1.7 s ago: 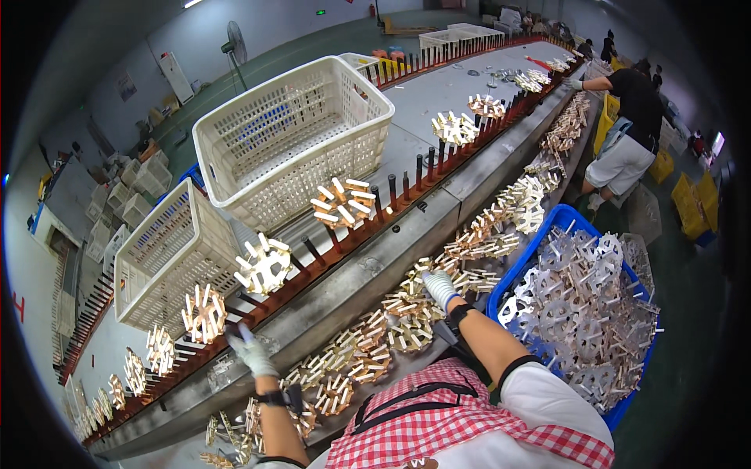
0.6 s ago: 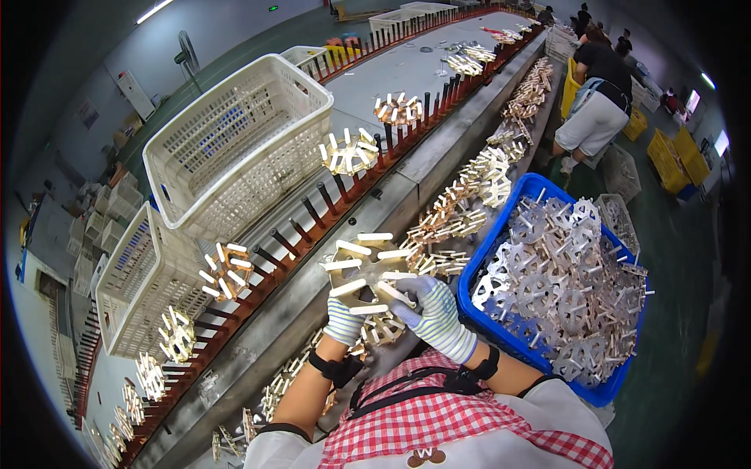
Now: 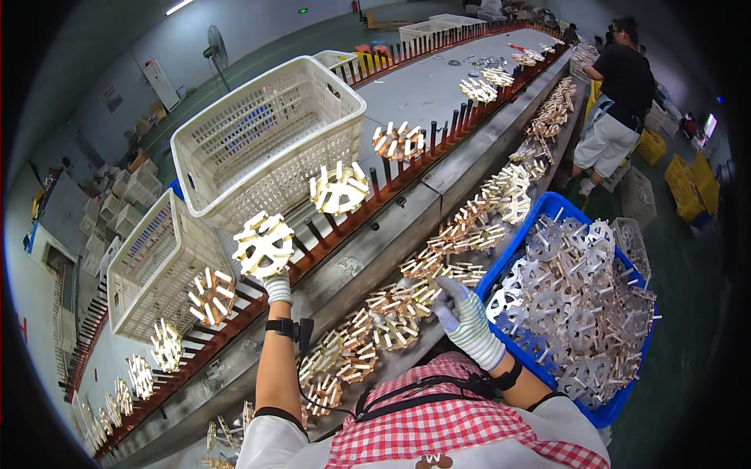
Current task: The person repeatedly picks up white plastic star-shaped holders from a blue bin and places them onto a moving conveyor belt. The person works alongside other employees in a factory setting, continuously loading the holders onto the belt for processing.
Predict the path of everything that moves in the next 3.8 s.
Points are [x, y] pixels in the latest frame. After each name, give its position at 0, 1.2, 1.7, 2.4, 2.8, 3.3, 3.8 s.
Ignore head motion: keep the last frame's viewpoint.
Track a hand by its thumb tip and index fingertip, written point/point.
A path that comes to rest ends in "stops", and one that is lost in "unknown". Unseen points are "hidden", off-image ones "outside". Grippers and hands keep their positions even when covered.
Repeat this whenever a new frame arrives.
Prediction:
pale gold star-shaped holder: [264, 244] [345, 253] [345, 253] [345, 253] [345, 253] [345, 253] hidden
copper star-shaped holder: hidden [606, 246] [591, 220] [589, 160] [585, 143] [552, 143] [237, 274]
left hand: [285, 258]/[274, 252] [383, 280]/[377, 267] [483, 289]/[480, 276] [488, 259]/[491, 248] [478, 247]/[473, 235] [453, 269]/[452, 250] [256, 296]/[251, 296]
right hand: [439, 306]/[444, 280] [588, 252]/[589, 249] [570, 236]/[579, 227] [548, 262]/[553, 251] [507, 269]/[518, 251] [491, 267]/[496, 239] [519, 253]/[522, 238]

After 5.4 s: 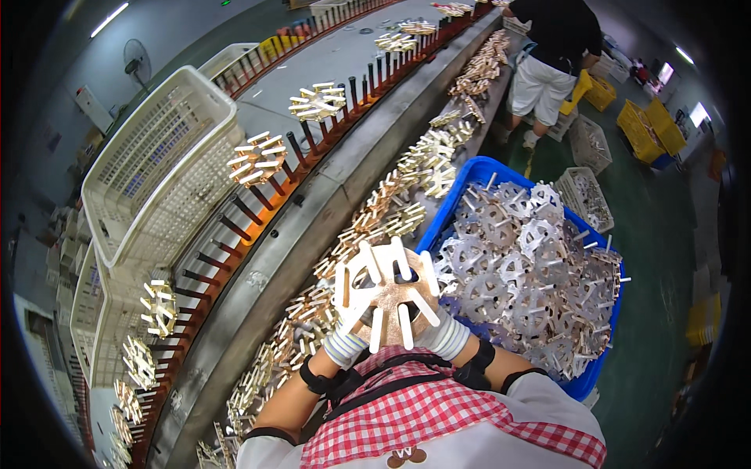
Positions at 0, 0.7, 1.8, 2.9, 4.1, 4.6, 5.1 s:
copper star-shaped holder: [386, 293] [373, 189] [206, 172] [206, 172] [206, 172] [206, 172] hidden
copper star-shaped holder: hidden hidden hidden [469, 194] [210, 242] [138, 387] [138, 387]
copper star-shaped holder: hidden hidden hidden hidden [534, 176] [491, 101] [474, 101]
left hand: [361, 286]/[383, 274] [362, 253]/[349, 238] [204, 314]/[195, 298] [485, 192]/[481, 180] [262, 208]/[246, 210] [473, 132]/[463, 125] [473, 104]/[468, 105]
right hand: [381, 320]/[376, 283] [375, 276]/[381, 245] [442, 207]/[442, 200] [490, 180]/[488, 161] [530, 178]/[530, 177] [489, 121]/[485, 101] [503, 84]/[491, 88]

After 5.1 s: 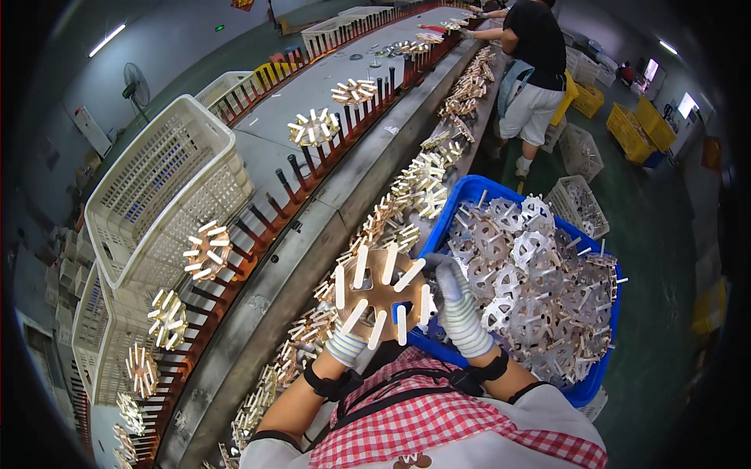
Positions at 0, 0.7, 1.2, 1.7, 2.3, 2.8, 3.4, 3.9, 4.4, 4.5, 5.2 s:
copper star-shaped holder: [381, 295] [281, 183] [225, 225] hidden hidden hidden hidden hidden hidden hidden hidden
copper star-shaped holder: hidden hidden hidden [606, 191] [596, 165] [505, 165] [399, 214] [312, 272] [258, 320] [242, 331] [111, 449]
pale gold star-shaped holder: [313, 127] [313, 127] [313, 127] [313, 127] [313, 127] [313, 127] [175, 300] [157, 335] [147, 359] [145, 369] [99, 438]
left hand: [378, 303]/[386, 278] [306, 175]/[287, 160] [251, 220]/[241, 224] [310, 236]/[296, 233] [424, 225]/[429, 222] [233, 230]/[231, 222] [166, 306]/[162, 297] [159, 327]/[152, 322] [135, 337]/[135, 336] [140, 344]/[138, 341] [197, 409]/[208, 393]
right hand: [437, 273]/[423, 262] [489, 191]/[479, 185] [570, 197]/[566, 198] [598, 193]/[605, 191] [604, 176]/[609, 177] [530, 202]/[512, 190] [455, 224]/[446, 206] [392, 263]/[388, 246] [327, 317]/[326, 296] [312, 324]/[311, 303] [204, 401]/[203, 383]

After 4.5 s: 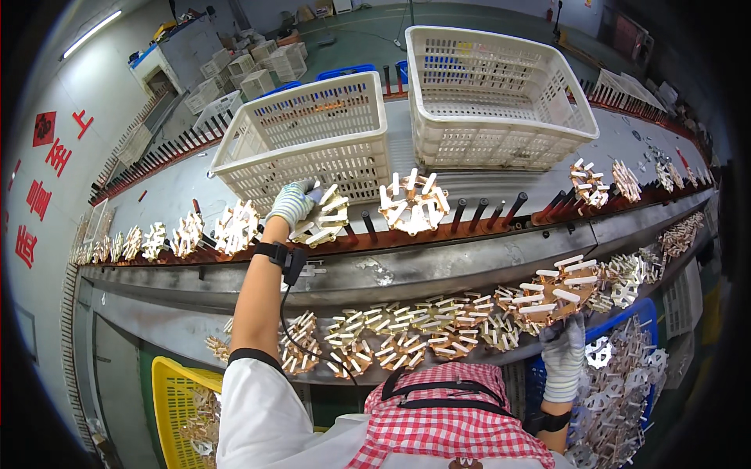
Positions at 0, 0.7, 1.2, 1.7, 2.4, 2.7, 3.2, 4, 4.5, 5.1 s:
copper star-shaped holder: [557, 291] [357, 286] [356, 190] [349, 191] [288, 197] [288, 197] [288, 197] hidden hidden hidden
pale gold star-shaped holder: [320, 215] [221, 218] [221, 218] [221, 218] [221, 218] [221, 218] [221, 218] hidden hidden hidden
pale gold star-shaped holder: hidden hidden hidden [428, 318] [444, 304] [461, 282] [528, 198] [638, 215] stops
copper star-shaped holder: hidden hidden hidden hidden hidden hidden hidden [691, 369] [676, 362] [701, 272]
left hand: [319, 189]/[312, 184] [369, 304]/[408, 302] [404, 208]/[406, 181] [362, 209]/[358, 194] [339, 265]/[332, 253] [425, 318]/[430, 287] [504, 219]/[508, 203] [507, 253]/[495, 235] [629, 330]/[630, 319] [628, 326]/[632, 317]
right hand: [574, 321]/[577, 309] [442, 312]/[416, 291] [473, 300]/[461, 295] [481, 309]/[474, 312] [457, 315]/[451, 315] [482, 309]/[466, 304] [541, 314]/[519, 310] [672, 378]/[673, 378] [659, 378]/[665, 374] [647, 323]/[653, 315]

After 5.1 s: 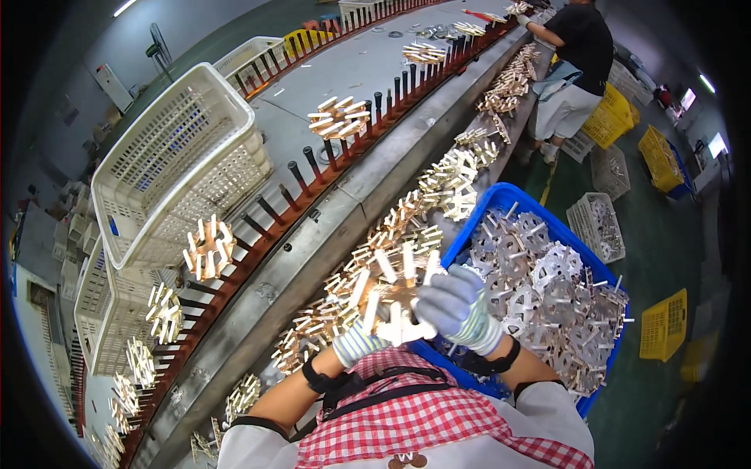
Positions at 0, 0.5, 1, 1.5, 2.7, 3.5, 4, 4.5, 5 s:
copper star-shaped holder: [395, 293] [332, 325] [215, 250] [195, 262] [158, 334] stops
copper star-shaped holder: hidden hidden hidden hidden [522, 240] [269, 289] [182, 299] [176, 298] [166, 331]
copper star-shaped holder: hidden hidden hidden hidden hidden [501, 244] [493, 237] [243, 219] [194, 244]
left hand: [407, 318]/[414, 295] [363, 303]/[369, 283] [233, 247]/[224, 238] [207, 257]/[199, 253] [271, 320]/[275, 315] [294, 304]/[301, 286] [215, 288]/[212, 280] [198, 304]/[190, 296] [183, 325]/[179, 330]
right hand: [425, 312]/[418, 308] [409, 297]/[407, 277] [472, 283]/[467, 270] [492, 279]/[493, 270] [554, 235]/[556, 232] [510, 242]/[515, 240] [527, 234]/[523, 234] [317, 202]/[311, 187] [259, 230]/[256, 221]

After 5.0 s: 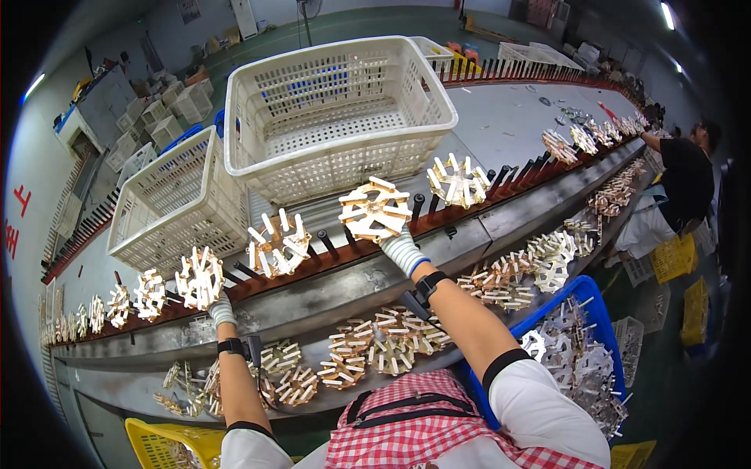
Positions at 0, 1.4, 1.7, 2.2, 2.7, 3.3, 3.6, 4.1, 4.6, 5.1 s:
copper star-shaped holder: [199, 278] hidden [461, 408] [461, 408] [461, 408] [461, 408] [461, 408] hidden hidden hidden
copper star-shaped holder: [375, 210] [509, 280] [509, 280] [509, 280] [509, 280] [509, 280] [509, 280] [509, 280] [509, 280] hidden
copper star-shaped holder: hidden [556, 350] [544, 346] [551, 342] [560, 318] [542, 320] [479, 373] [219, 255] [180, 262] [191, 288]
copper star-shaped holder: hidden hidden [589, 313] [586, 316] [616, 312] [550, 298] [493, 297] [511, 301] [505, 297] [475, 310]
left hand: [218, 279]/[209, 281] [522, 355]/[528, 345] [536, 349]/[532, 345] [540, 343]/[538, 341] [550, 312]/[548, 312] [486, 330]/[485, 296] [443, 368]/[438, 326] [228, 265]/[217, 259] [190, 271]/[192, 273] [366, 321]/[368, 308]
right hand: [373, 226]/[371, 215] [579, 328]/[587, 319] [590, 308]/[596, 300] [588, 314]/[587, 313] [612, 326]/[611, 322] [528, 314]/[521, 295] [473, 325]/[474, 306] [494, 311]/[488, 289] [489, 321]/[492, 295] [464, 331]/[464, 313]

